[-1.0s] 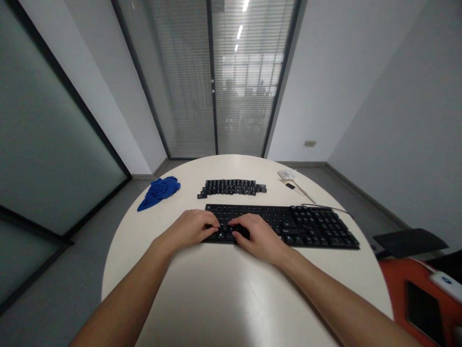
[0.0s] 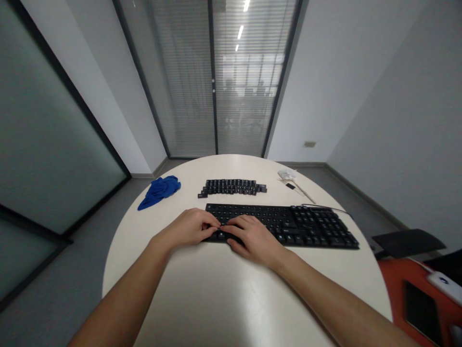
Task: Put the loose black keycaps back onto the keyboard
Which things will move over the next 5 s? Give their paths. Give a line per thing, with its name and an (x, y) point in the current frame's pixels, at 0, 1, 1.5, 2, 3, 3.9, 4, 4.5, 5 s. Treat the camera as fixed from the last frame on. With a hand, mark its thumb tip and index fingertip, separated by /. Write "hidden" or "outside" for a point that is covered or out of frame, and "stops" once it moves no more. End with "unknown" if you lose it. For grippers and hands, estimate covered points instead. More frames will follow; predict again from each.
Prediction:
wide black keycap: (202, 195) (202, 195) (202, 195) (201, 199) (208, 216) (213, 220) (212, 221) (211, 221) (211, 226)
left hand: (215, 228)/(222, 232) (209, 212)/(210, 216) (199, 202)/(202, 192) (199, 203)/(203, 200) (212, 219)/(215, 217) (211, 221)/(215, 222) (211, 221)/(215, 222) (212, 215)/(211, 215) (210, 216)/(213, 205)
right hand: (230, 240)/(221, 230) (229, 240)/(222, 231) (230, 241)/(221, 231) (230, 242)/(219, 230) (234, 236)/(225, 223) (229, 236)/(221, 218) (229, 236)/(220, 219) stops

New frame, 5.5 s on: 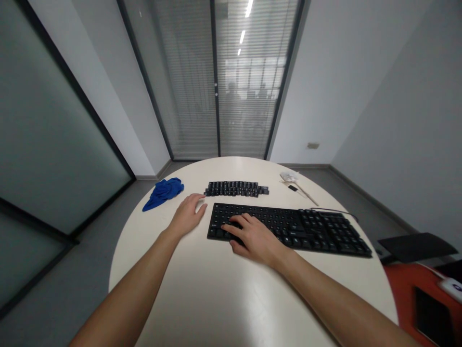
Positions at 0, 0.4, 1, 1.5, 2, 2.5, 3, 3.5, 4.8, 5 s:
medium-width black keycap: (206, 194) (206, 194) (204, 205) (214, 216) (220, 218) (216, 219) stops
left hand: (205, 204)/(206, 197) (207, 206)/(208, 191) (207, 208)/(210, 206) (219, 220)/(220, 215) (220, 220)/(224, 214) (215, 221)/(218, 217) (214, 222)/(217, 219) (214, 222)/(217, 220) (215, 215)/(214, 216) (215, 217)/(213, 215)

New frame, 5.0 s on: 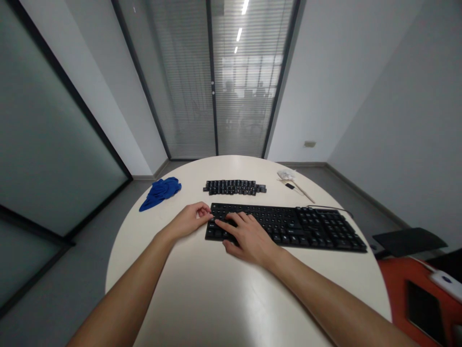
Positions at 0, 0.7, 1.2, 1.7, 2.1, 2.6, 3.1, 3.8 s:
small black keycap: (210, 192) (210, 192) (210, 192) (210, 192) (209, 192) (210, 193) (215, 205) (221, 216)
left hand: (213, 216)/(211, 214) (212, 215)/(211, 203) (212, 216)/(210, 203) (206, 203)/(210, 190) (208, 201)/(209, 188) (210, 196)/(211, 192) (222, 209)/(223, 207) (222, 220)/(224, 220)
right hand: (226, 241)/(216, 221) (226, 242)/(216, 221) (226, 242)/(217, 222) (226, 242)/(217, 222) (226, 242)/(217, 222) (226, 242)/(217, 222) (232, 237)/(230, 209) (232, 235)/(229, 215)

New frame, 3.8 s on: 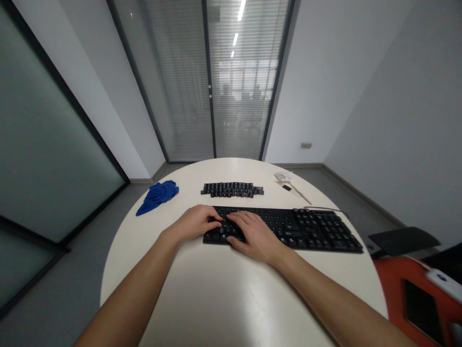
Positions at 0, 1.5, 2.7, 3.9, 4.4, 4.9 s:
small black keycap: (219, 220) (221, 223) (222, 222) (221, 221) (222, 224) (219, 229)
left hand: (220, 224)/(222, 223) (218, 223)/(222, 223) (218, 222)/(224, 222) (217, 222)/(222, 221) (217, 223)/(223, 227) (216, 215)/(219, 215)
right hand: (230, 238)/(227, 218) (230, 239)/(225, 224) (230, 239)/(228, 228) (229, 239)/(227, 228) stops

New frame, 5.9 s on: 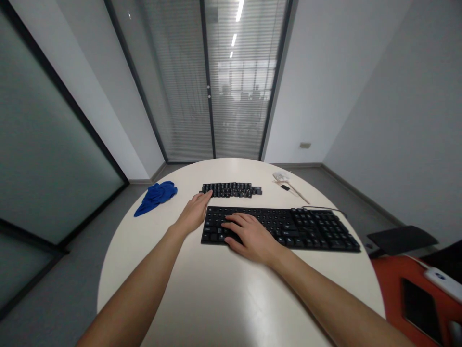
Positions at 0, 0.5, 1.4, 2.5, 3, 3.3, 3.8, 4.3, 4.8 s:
small black keycap: (211, 195) (209, 199) (211, 204) (230, 220) (230, 220) (230, 220) (226, 221) stops
left hand: (205, 205)/(213, 191) (205, 204)/(212, 193) (209, 204)/(212, 201) (229, 222)/(232, 218) (228, 222)/(232, 218) (227, 221)/(230, 219) (214, 218)/(218, 217) (222, 223)/(226, 221) (221, 225)/(226, 222)
right hand: (227, 240)/(222, 227) (227, 239)/(222, 226) (227, 238)/(223, 222) (233, 225)/(231, 219) (233, 225)/(231, 219) (232, 225)/(232, 219) (228, 224)/(227, 221) stops

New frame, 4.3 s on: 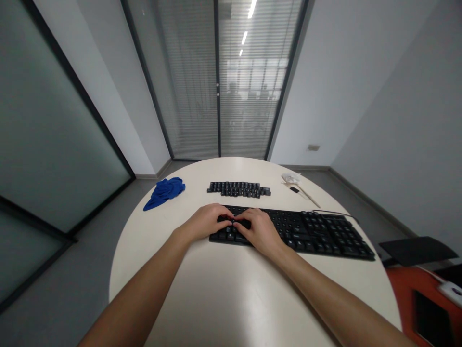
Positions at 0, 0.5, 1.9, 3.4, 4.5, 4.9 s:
left hand: (230, 222)/(235, 220) (229, 224)/(234, 221) (229, 224)/(233, 225) (230, 227)/(231, 232) (220, 221)/(225, 221) (225, 224)/(229, 222)
right hand: (236, 223)/(233, 220) (236, 224)/(233, 222) (239, 223)/(235, 223) (232, 243)/(235, 231) (240, 220)/(235, 215) (236, 197)/(234, 195)

